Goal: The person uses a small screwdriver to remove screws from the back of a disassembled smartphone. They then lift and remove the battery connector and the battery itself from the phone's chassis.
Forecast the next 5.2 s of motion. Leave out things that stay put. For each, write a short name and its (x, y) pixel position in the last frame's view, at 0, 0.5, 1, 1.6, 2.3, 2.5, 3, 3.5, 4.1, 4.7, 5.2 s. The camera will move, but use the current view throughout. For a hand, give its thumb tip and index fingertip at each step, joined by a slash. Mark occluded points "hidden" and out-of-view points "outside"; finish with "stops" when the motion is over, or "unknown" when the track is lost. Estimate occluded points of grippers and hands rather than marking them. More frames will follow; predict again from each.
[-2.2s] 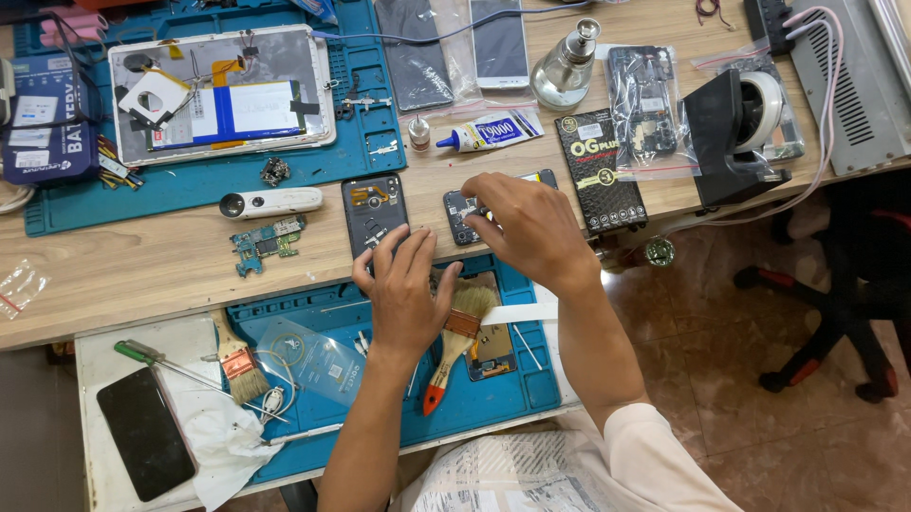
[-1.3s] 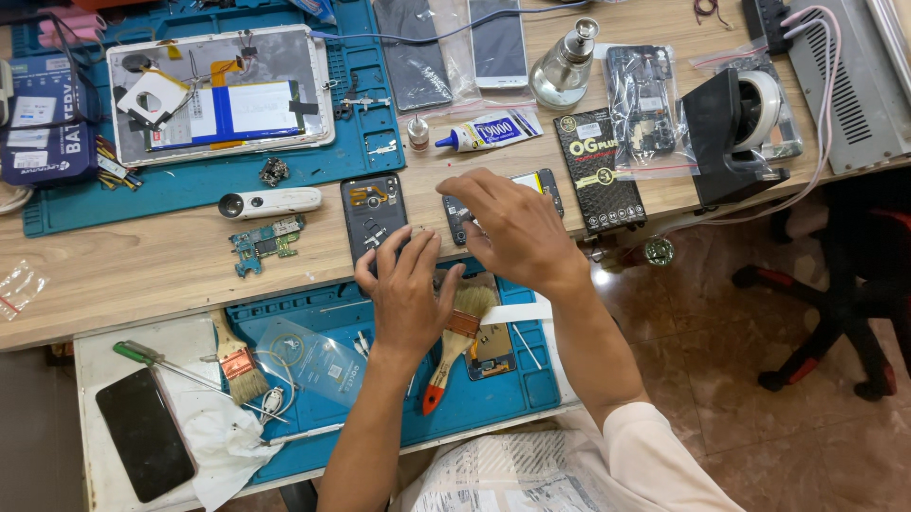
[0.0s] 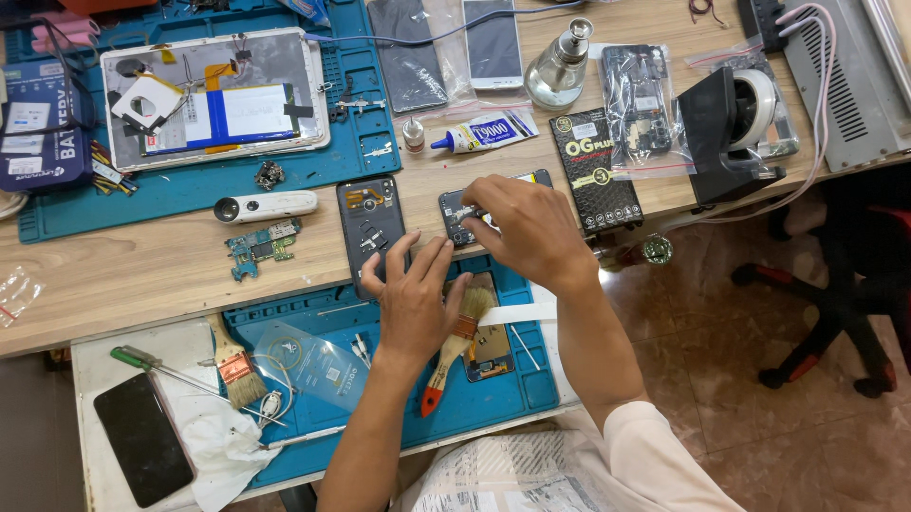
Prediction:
small metal precision screwdriver: (477, 213) (486, 213) (481, 220) (496, 204) (492, 200) (489, 209) (490, 214) hidden hidden hidden hidden
right hand: (470, 218)/(468, 203) (486, 213)/(481, 210) (492, 208)/(485, 214) (495, 202)/(485, 191) (480, 196)/(479, 192) (490, 210)/(491, 202) (487, 215)/(489, 215) (479, 216)/(477, 222) (450, 207)/(443, 187) (476, 212)/(447, 183) (474, 224)/(457, 193)

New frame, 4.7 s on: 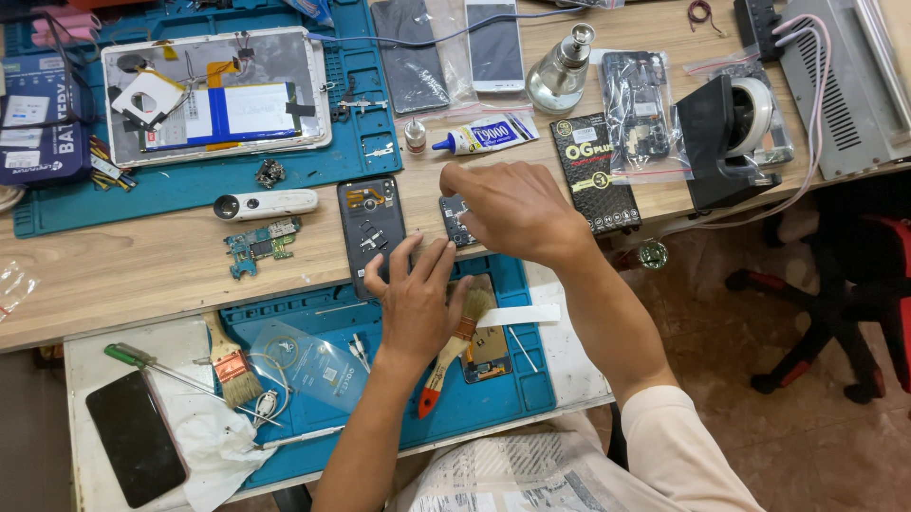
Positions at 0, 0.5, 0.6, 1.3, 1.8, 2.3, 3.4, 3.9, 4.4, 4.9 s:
small metal precision screwdriver: hidden hidden hidden hidden (477, 213) (482, 213) (485, 214) (494, 213) (488, 219) (498, 212)
right hand: (478, 212)/(449, 183) (475, 224)/(459, 193) (465, 227)/(465, 192) (464, 227)/(457, 188) (468, 221)/(459, 179) (472, 215)/(471, 180) (483, 219)/(479, 197) (484, 214)/(491, 207) (498, 220)/(498, 213) (495, 218)/(487, 207)

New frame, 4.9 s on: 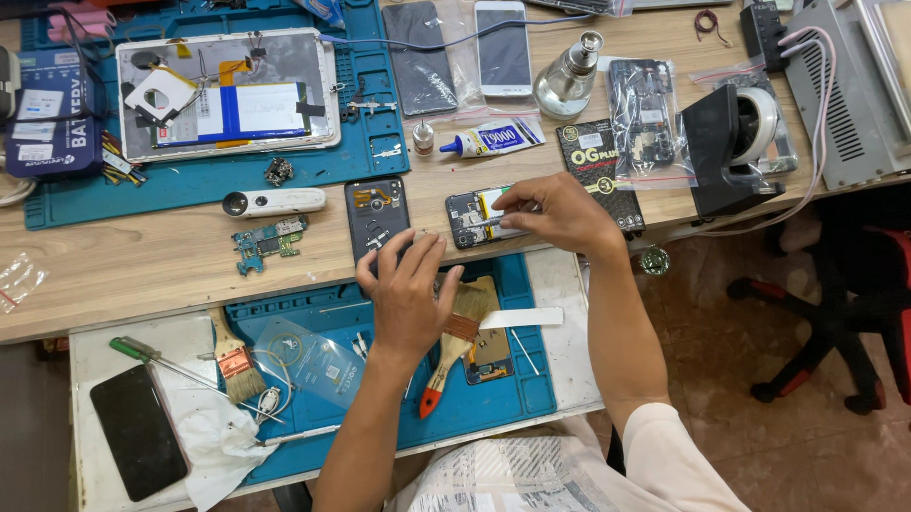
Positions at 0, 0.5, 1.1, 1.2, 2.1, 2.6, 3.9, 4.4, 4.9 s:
small metal precision screwdriver: (504, 215) (497, 216) (458, 235) (455, 237) (446, 242) (443, 242) (480, 209) (503, 196) (494, 204)
left hand: (456, 267)/(444, 243) (466, 274)/(459, 251) (422, 248)/(422, 243) (420, 247)/(421, 244) (406, 248)/(413, 247) (409, 251)/(415, 250) (392, 243)/(389, 232) (480, 276)/(462, 241) (481, 277)/(463, 241)
right hand: (501, 221)/(494, 210) (499, 217)/(496, 212) (469, 236)/(460, 228) (464, 238)/(454, 231) (451, 242)/(443, 237) (452, 242)/(443, 239) (491, 216)/(474, 201) (503, 200)/(494, 190) (494, 205)/(491, 205)

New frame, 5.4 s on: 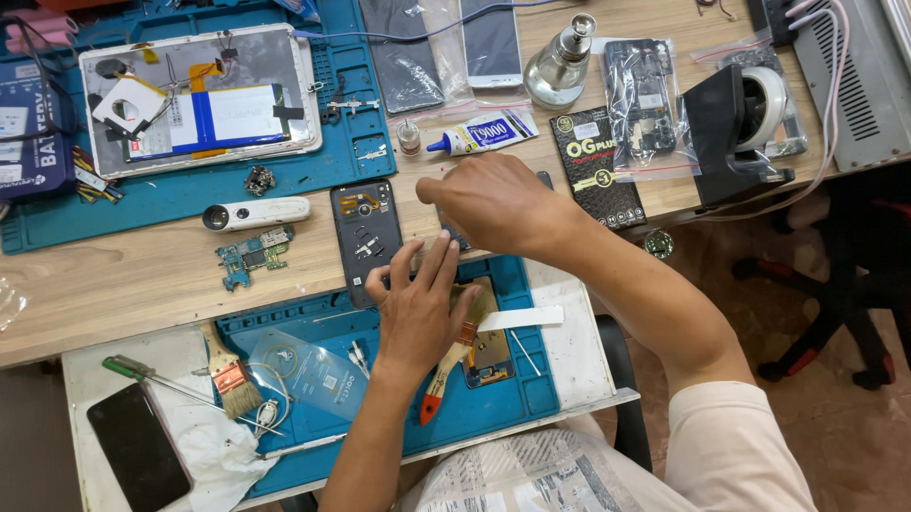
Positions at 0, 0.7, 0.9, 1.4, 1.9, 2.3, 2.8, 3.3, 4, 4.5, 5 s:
small metal precision screwdriver: hidden hidden hidden hidden hidden (468, 209) (441, 234) (468, 197) hidden hidden hidden
left hand: (475, 281)/(454, 247) (474, 285)/(454, 247) (473, 285)/(454, 247) (473, 286)/(454, 248) (472, 286)/(455, 248) (470, 282)/(448, 248) (411, 257)/(411, 253) (387, 252)/(377, 253) (473, 284)/(451, 248) stops
right hand: (461, 207)/(438, 200) (453, 201)/(426, 178) (445, 201)/(430, 175) (457, 203)/(417, 172) (464, 212)/(428, 177) (477, 215)/(459, 199) (444, 236)/(443, 231) (464, 197)/(467, 203) (440, 203)/(418, 194) (440, 213)/(417, 180) (434, 204)/(420, 172)

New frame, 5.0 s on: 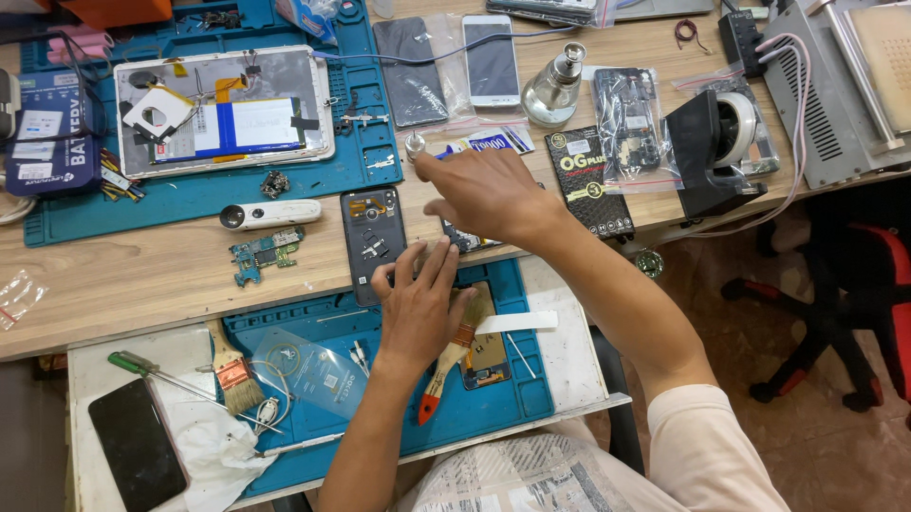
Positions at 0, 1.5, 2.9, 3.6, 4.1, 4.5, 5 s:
small metal precision screwdriver: hidden hidden (471, 197) (439, 231) (469, 192) stops
left hand: (471, 286)/(454, 250) (470, 289)/(454, 251) (436, 264)/(421, 249) (416, 255)/(406, 247) (365, 257)/(367, 250) (400, 258)/(381, 243) (470, 289)/(451, 254)
right hand: (440, 205)/(427, 177) (452, 203)/(439, 180) (465, 201)/(468, 201) (437, 229)/(435, 221) (470, 191)/(472, 184) (466, 192)/(470, 189) (462, 190)/(468, 192)

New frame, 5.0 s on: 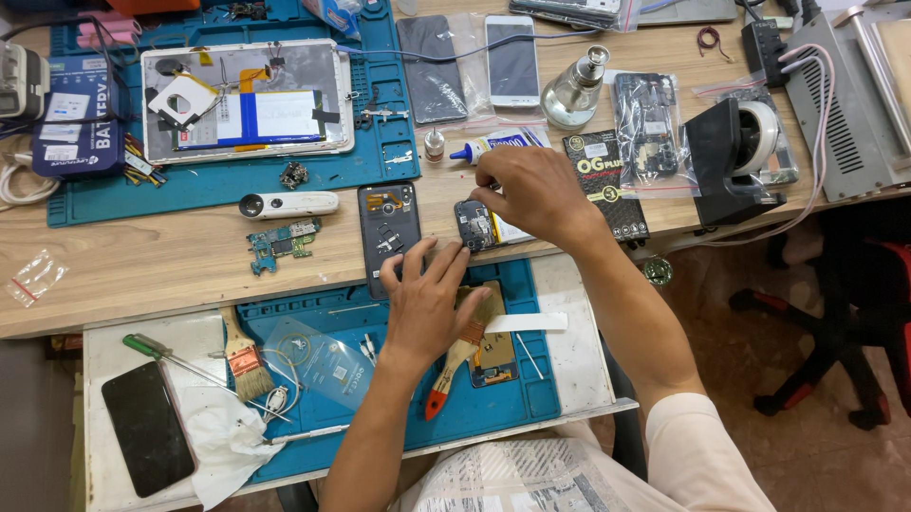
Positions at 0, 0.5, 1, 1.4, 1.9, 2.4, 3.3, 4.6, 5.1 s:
small metal precision screwdriver: (487, 189) hidden hidden hidden hidden hidden (481, 187) (497, 210) (498, 209)
right hand: (481, 188)/(486, 190) (451, 191)/(459, 167) (456, 183)/(461, 163) (461, 200)/(448, 162) (463, 198)/(457, 169) (460, 198)/(453, 168) (485, 192)/(478, 177) (498, 212)/(494, 209) (500, 211)/(495, 207)

